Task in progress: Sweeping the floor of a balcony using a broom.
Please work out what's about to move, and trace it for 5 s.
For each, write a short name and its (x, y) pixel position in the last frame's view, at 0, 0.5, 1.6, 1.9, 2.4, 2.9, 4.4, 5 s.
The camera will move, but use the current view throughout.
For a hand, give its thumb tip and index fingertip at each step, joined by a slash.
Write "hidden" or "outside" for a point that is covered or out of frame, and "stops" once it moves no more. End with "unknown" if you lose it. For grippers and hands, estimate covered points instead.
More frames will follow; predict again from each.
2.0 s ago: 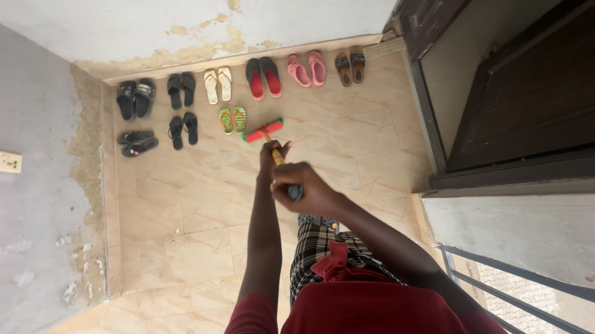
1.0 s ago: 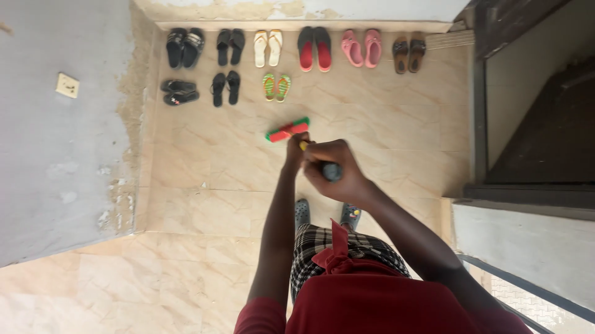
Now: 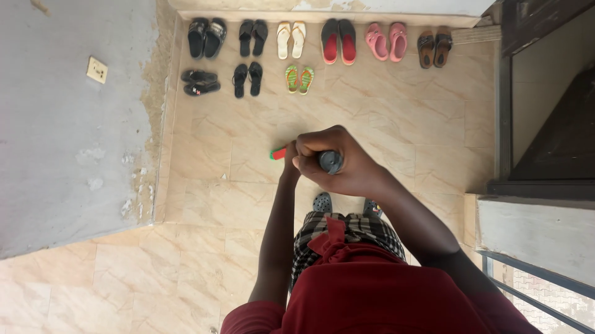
broom with yellow handle and red-green head: (296, 154) (283, 120) (264, 128) (257, 128) (242, 131) (227, 136) (221, 130) (229, 148)
left hand: (312, 146)/(308, 149) (302, 117)/(286, 115) (279, 124)/(273, 126) (274, 124)/(277, 127) (273, 130)/(267, 130) (255, 131)/(260, 133) (248, 121)/(241, 130) (255, 145)/(247, 148)
right hand: (296, 162)/(327, 162) (304, 128)/(316, 116) (256, 162)/(268, 159) (238, 148)/(254, 149) (206, 139)/(224, 148) (189, 151)/(209, 157) (201, 161)/(217, 163) (212, 164)/(228, 173)

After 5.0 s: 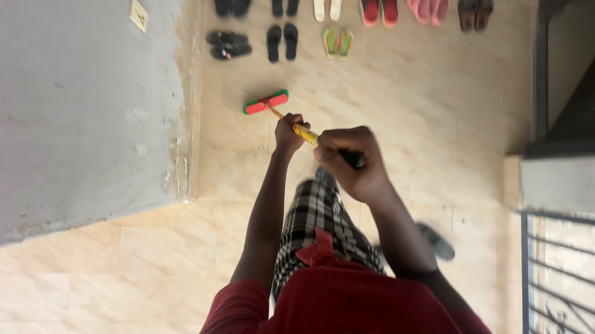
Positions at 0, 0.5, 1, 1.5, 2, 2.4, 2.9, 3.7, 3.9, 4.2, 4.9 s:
broom with yellow handle and red-green head: (299, 130) (276, 122) (261, 136) (245, 122) (236, 142) (245, 140) (265, 154) (282, 142) (281, 143) (274, 106) (289, 126)
left hand: (309, 124)/(300, 128) (294, 109)/(282, 115) (281, 125)/(274, 131) (271, 115)/(262, 118) (266, 133)/(257, 142) (270, 123)/(261, 130) (299, 144)/(285, 157) (308, 141)/(295, 146) (309, 143)/(295, 148) (301, 106)/(288, 106) (310, 133)/(301, 132)
right hand: (320, 151)/(340, 161) (293, 166)/(307, 171) (262, 161)/(274, 170) (242, 163)/(252, 171) (215, 163)/(227, 171) (229, 155)/(245, 172) (263, 151)/(262, 141) (281, 155)/(292, 174) (284, 151)/(304, 178) (265, 139)/(262, 136) (300, 126)/(314, 151)

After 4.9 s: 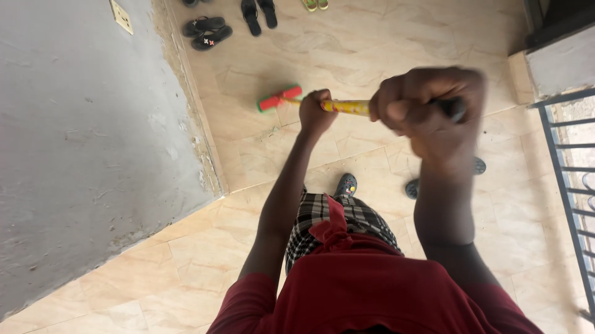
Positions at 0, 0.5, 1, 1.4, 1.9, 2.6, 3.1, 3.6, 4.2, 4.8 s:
broom with yellow handle and red-green head: (330, 106) (333, 111) (341, 90) (354, 124) (367, 72) (396, 94) (357, 76) (416, 96) (431, 91) (445, 63)
left hand: (337, 105)/(327, 108) (342, 113)/(332, 112) (353, 78)/(342, 81) (360, 114)/(343, 125) (370, 69)/(356, 70) (392, 97)/(381, 100) (363, 77)/(353, 75) (404, 104)/(396, 102) (423, 99)/(405, 101) (439, 69)/(421, 70)
right hand: (392, 102)/(417, 123) (346, 130)/(379, 139) (370, 125)/(380, 131) (399, 140)/(406, 150) (408, 106)/(409, 111) (490, 95)/(519, 126) (366, 111)/(383, 112) (530, 84)/(534, 121) (527, 94)/(530, 114) (511, 78)/(508, 94)

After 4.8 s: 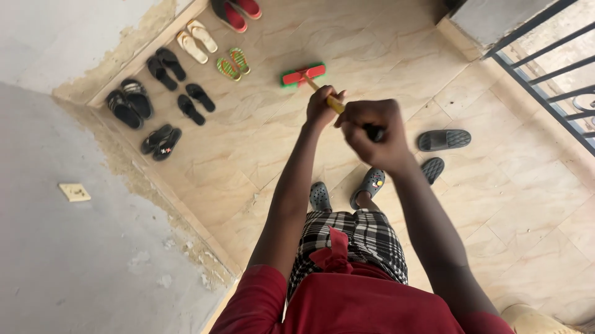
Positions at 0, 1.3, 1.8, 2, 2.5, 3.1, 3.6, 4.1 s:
broom with yellow handle and red-green head: (331, 101) (331, 107) (330, 79) (335, 85) (354, 79) (338, 90) (354, 105) (334, 75)
left hand: (347, 91)/(334, 97) (338, 107)/(331, 110) (341, 74)/(331, 79) (341, 84)/(338, 82) (356, 88)/(347, 91) (349, 85)/(335, 94) (358, 94)/(346, 108) (345, 71)/(333, 68)
right hand: (352, 125)/(361, 135) (354, 102)/(378, 108) (350, 98)/(360, 102) (350, 96)/(356, 100) (414, 37)/(425, 67) (355, 106)/(369, 113) (408, 118)/(416, 138) (338, 108)/(349, 109)

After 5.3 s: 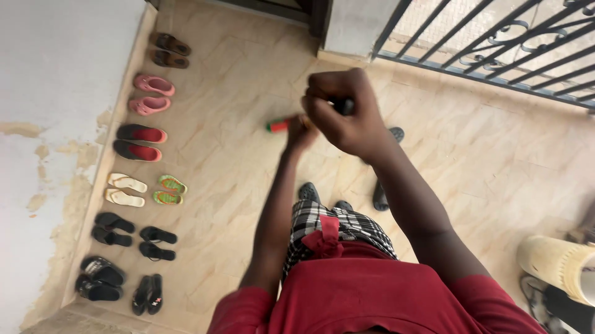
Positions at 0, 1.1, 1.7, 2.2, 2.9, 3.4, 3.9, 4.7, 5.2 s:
broom with yellow handle and red-green head: (305, 119) (340, 121) (346, 105) (364, 119) (359, 126) (355, 106) (357, 129) (348, 134) (304, 98)
left hand: (326, 116)/(323, 111) (348, 122)/(340, 125) (358, 101)/(351, 101) (367, 121)/(362, 118) (367, 131)/(366, 124) (368, 123)/(365, 118) (363, 134)/(350, 129) (362, 132)/(352, 135) (307, 93)/(302, 101)
right hand: (310, 104)/(328, 113) (372, 108)/(391, 123) (364, 114)/(371, 120) (406, 132)/(419, 145) (384, 134)/(409, 142) (359, 135)/(370, 136) (390, 133)/(407, 137) (361, 95)/(379, 97) (318, 110)/(329, 111)

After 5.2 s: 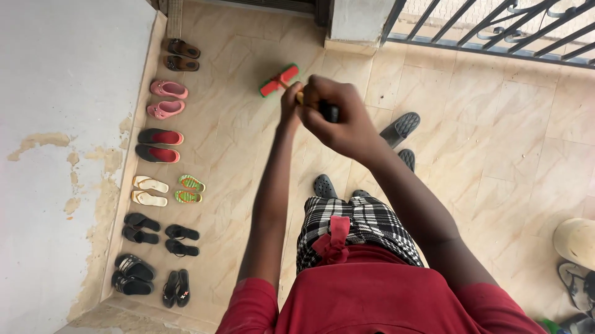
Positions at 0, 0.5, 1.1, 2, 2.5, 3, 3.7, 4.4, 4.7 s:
broom with yellow handle and red-green head: (299, 96) (328, 131) (268, 105) (269, 128) (295, 140) (256, 138) (306, 113) (326, 135) (328, 103)
left hand: (307, 90)/(302, 99) (341, 131)/(335, 134) (294, 99)/(287, 111) (286, 117)/(278, 122) (313, 138)/(304, 144) (273, 127)/(262, 135) (325, 102)/(313, 110) (337, 139)/(332, 136) (346, 94)/(335, 99)
right hand: (303, 111)/(315, 111) (338, 104)/(358, 109) (276, 132)/(288, 131) (273, 155)/(282, 152) (289, 137)/(316, 134) (266, 164)/(275, 159) (321, 126)/(337, 127) (354, 132)/(377, 135) (337, 130)/(345, 131)

